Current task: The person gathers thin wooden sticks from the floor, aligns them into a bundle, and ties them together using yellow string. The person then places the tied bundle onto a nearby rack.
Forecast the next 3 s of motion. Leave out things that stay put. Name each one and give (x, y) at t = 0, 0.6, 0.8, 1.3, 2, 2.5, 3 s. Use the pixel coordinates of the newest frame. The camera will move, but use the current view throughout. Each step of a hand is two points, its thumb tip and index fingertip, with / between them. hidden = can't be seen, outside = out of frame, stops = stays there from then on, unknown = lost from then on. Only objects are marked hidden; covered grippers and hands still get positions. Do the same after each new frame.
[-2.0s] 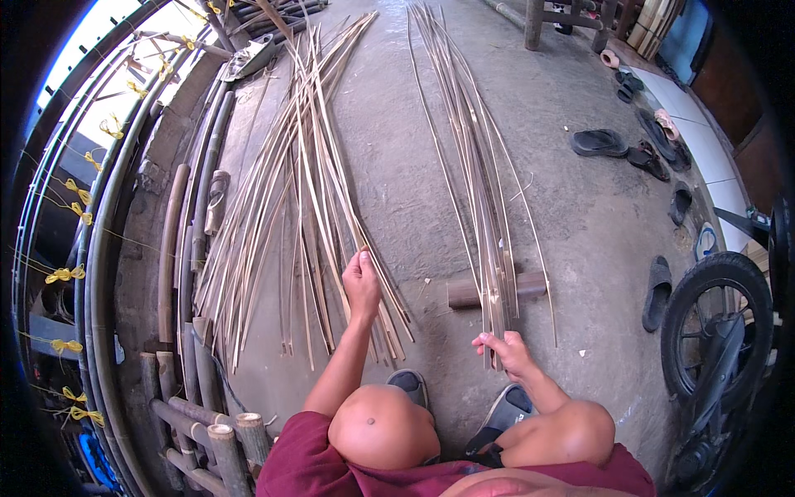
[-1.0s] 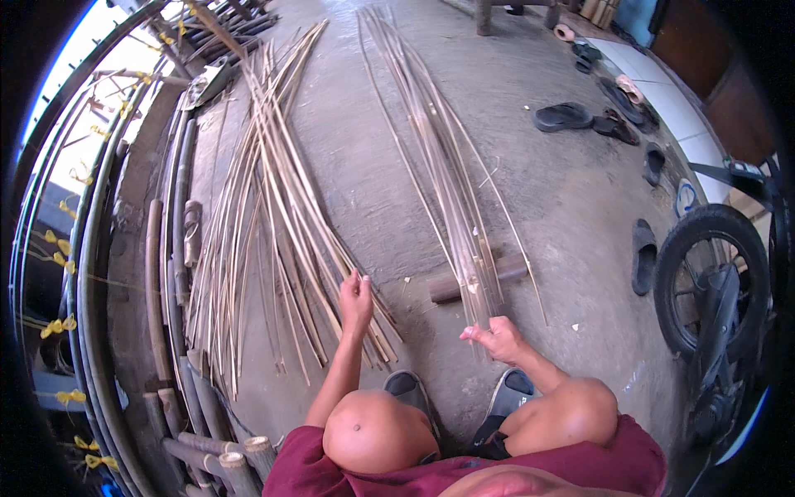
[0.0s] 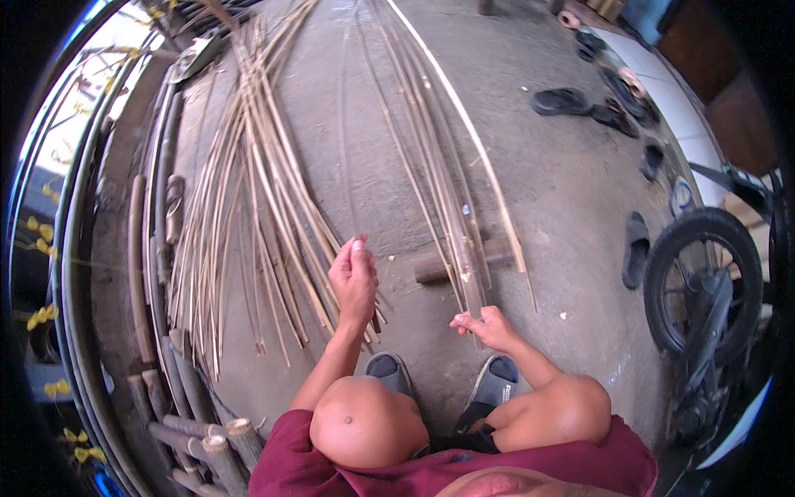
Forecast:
bundle of thin bamboo sticks: (437, 162) (422, 157) (435, 160) (423, 157) (443, 143) (436, 143) (421, 146)
thin bamboo stick: (344, 155) (204, 192) (204, 178) hidden hidden hidden hidden
thin bamboo stick: hidden hidden hidden (402, 149) (364, 127) (309, 132) (244, 169)
left hand: (357, 245)/(368, 239) (211, 276)/(206, 269) (196, 291)/(185, 285) (431, 242)/(435, 239) (371, 215)/(371, 201) (317, 223)/(319, 212) (259, 260)/(254, 248)
right hand: (460, 317)/(458, 329) (465, 311)/(459, 327) (464, 310)/(461, 331) (453, 316)/(455, 339) (501, 288)/(504, 257) (507, 277)/(507, 250) (468, 307)/(464, 296)

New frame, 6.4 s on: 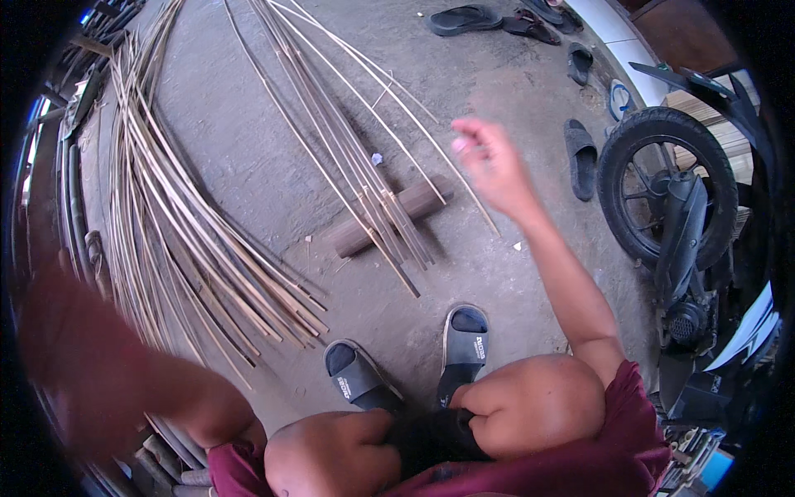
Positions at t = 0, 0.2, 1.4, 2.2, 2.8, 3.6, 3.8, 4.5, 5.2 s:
bundle of thin bamboo sticks: (325, 118) (325, 118) (325, 118) (351, 158) (344, 156) (337, 168) (335, 166) (331, 164) (318, 168)
thin bamboo stick: (366, 102) (369, 103) (298, 130) (308, 179) hidden hidden hidden hidden hidden
thin bamboo stick: (366, 60) (366, 60) (405, 43) (337, 186) hidden hidden hidden hidden hidden
right hand: (468, 145)/(464, 130) (425, 187)/(434, 172) (474, 113)/(479, 105) (407, 299)/(405, 313) (408, 304)/(405, 295) (413, 294)/(409, 288) (408, 295)/(403, 282) (397, 286)/(400, 294) (407, 263)/(411, 253)

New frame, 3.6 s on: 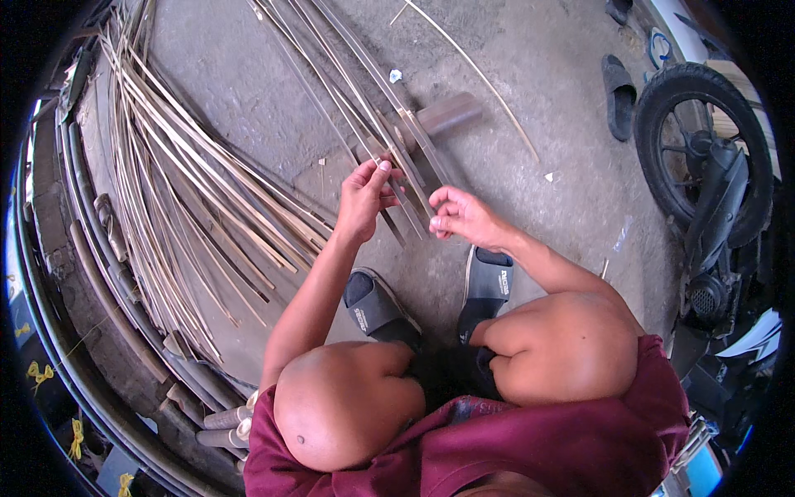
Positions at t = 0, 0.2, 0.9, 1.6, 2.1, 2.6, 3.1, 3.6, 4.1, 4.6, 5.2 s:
bundle of thin bamboo sticks: (345, 87) (344, 85) (338, 83) (325, 89) (330, 97) (324, 98) (303, 109) (311, 101) (299, 106) (304, 102) (336, 98)
left hand: (385, 163)/(393, 163) (382, 160)/(395, 162) (382, 168)/(391, 176) (344, 186)/(348, 197) (366, 178)/(377, 184) (370, 185)/(377, 185) (350, 197)/(354, 193) (363, 189)/(367, 188) (347, 199)/(352, 194) (353, 192)/(358, 186) (382, 183)/(388, 179)
right hand: (433, 221)/(429, 214) (428, 221)/(422, 207) (416, 212)/(419, 220) (427, 186)/(431, 176) (415, 224)/(418, 227) (415, 225)/(420, 232) (404, 231)/(414, 232) (393, 236)/(397, 236) (395, 231)/(400, 225) (425, 208)/(426, 202) (425, 230)/(431, 238)

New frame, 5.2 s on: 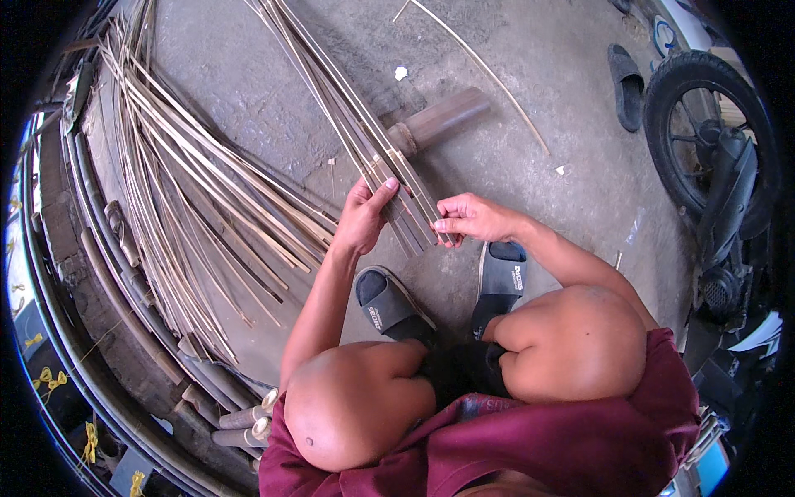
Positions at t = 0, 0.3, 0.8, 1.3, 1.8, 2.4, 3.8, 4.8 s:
bundle of thin bamboo sticks: (342, 97) (338, 96) (337, 95) (332, 95) (330, 79) (330, 86) (316, 111) (306, 76)
thin bamboo stick: (476, 56) (476, 56) (476, 56) (476, 56) (476, 56) (455, 33) (330, 114) (313, 18)
left hand: (391, 181)/(397, 177) (396, 181)/(399, 176) (397, 179)/(402, 178) (392, 179)/(403, 178) (397, 183)/(400, 182) (399, 182)/(402, 183) (371, 198)/(374, 193) (412, 189)/(413, 188)
right hand: (436, 227)/(443, 235) (432, 226)/(441, 233) (425, 219)/(435, 227) (427, 223)/(425, 217) (417, 215)/(422, 202) (526, 128)/(535, 115) (408, 208)/(417, 201) (409, 136)/(417, 153)

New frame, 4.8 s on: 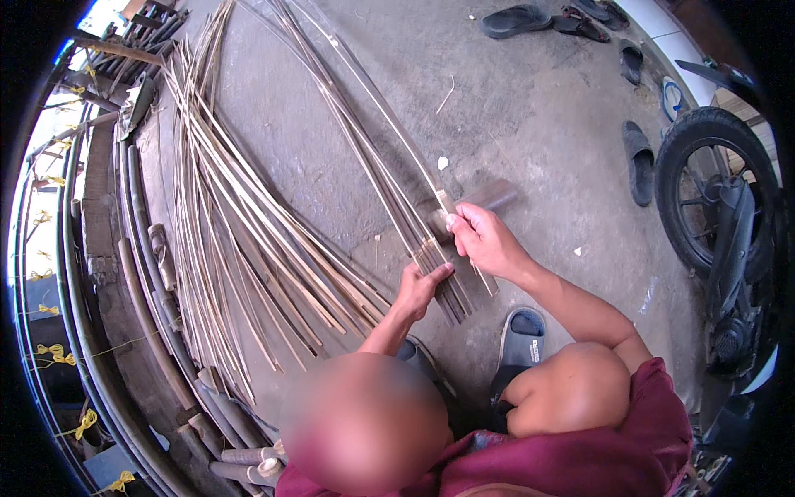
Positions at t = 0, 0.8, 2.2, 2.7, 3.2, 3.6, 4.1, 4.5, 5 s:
bundle of thin bamboo sticks: (366, 155) (395, 187) (393, 182) (394, 181) (393, 177) (382, 155) (358, 134) stops
thin bamboo stick: (388, 114) (413, 191) hidden hidden hidden hidden hidden hidden hidden
thin bamboo stick: hidden hidden hidden hidden hidden (343, 169) (225, 193) (232, 189) (252, 207)
left hand: (449, 267)/(450, 266) (438, 266)/(440, 265) (438, 262)/(443, 263) (425, 256)/(440, 266) (422, 255)/(443, 261) (383, 253)/(398, 251) (282, 270)/(290, 257) (294, 253)/(300, 245) (328, 282)/(336, 276)
right hand: (453, 222)/(458, 237) (459, 278)/(454, 267) (452, 300)/(462, 303) (443, 300)/(458, 295) (441, 301)/(451, 292) (445, 296)/(449, 290) (444, 296)/(455, 295) (445, 298)/(446, 297) (446, 300)/(444, 298)

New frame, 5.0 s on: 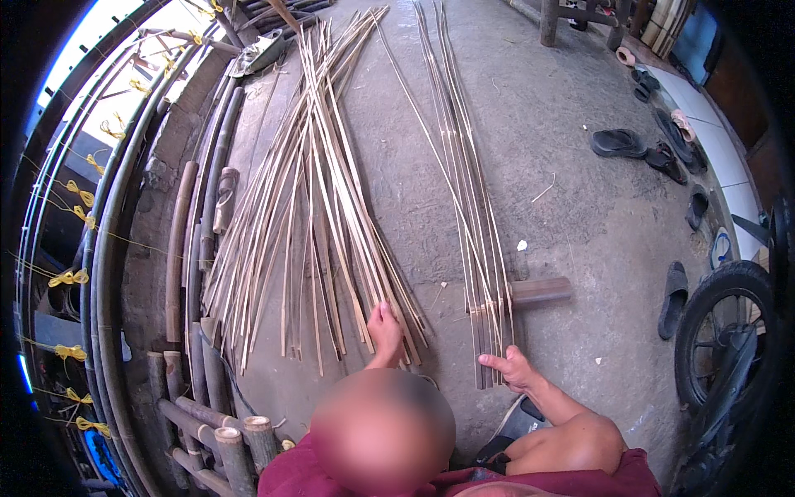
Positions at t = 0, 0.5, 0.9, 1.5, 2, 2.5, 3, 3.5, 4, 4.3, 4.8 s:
thin bamboo stick: hidden hidden (449, 186) (320, 137) (265, 184) (256, 185) hidden hidden hidden hidden hidden
thin bamboo stick: hidden hidden hidden hidden hidden hidden (450, 196) (386, 166) (352, 179) (345, 180) hidden
left hand: (381, 302)/(390, 301) (380, 310)/(389, 311) (464, 306)/(467, 304) (349, 262)/(347, 244) (251, 282)/(247, 271) (242, 292)/(227, 281) (454, 300)/(461, 302) (411, 291)/(420, 286) (390, 267)/(397, 266) (394, 266)/(387, 259) (440, 305)/(443, 303)
right hand: (483, 358)/(480, 357) (484, 358)/(481, 358) (464, 359)/(463, 360) (457, 364)/(451, 372) (464, 367)/(459, 373) (464, 368)/(460, 373) (467, 366)/(462, 374) (461, 367)/(453, 376) (465, 368)/(460, 374) stops

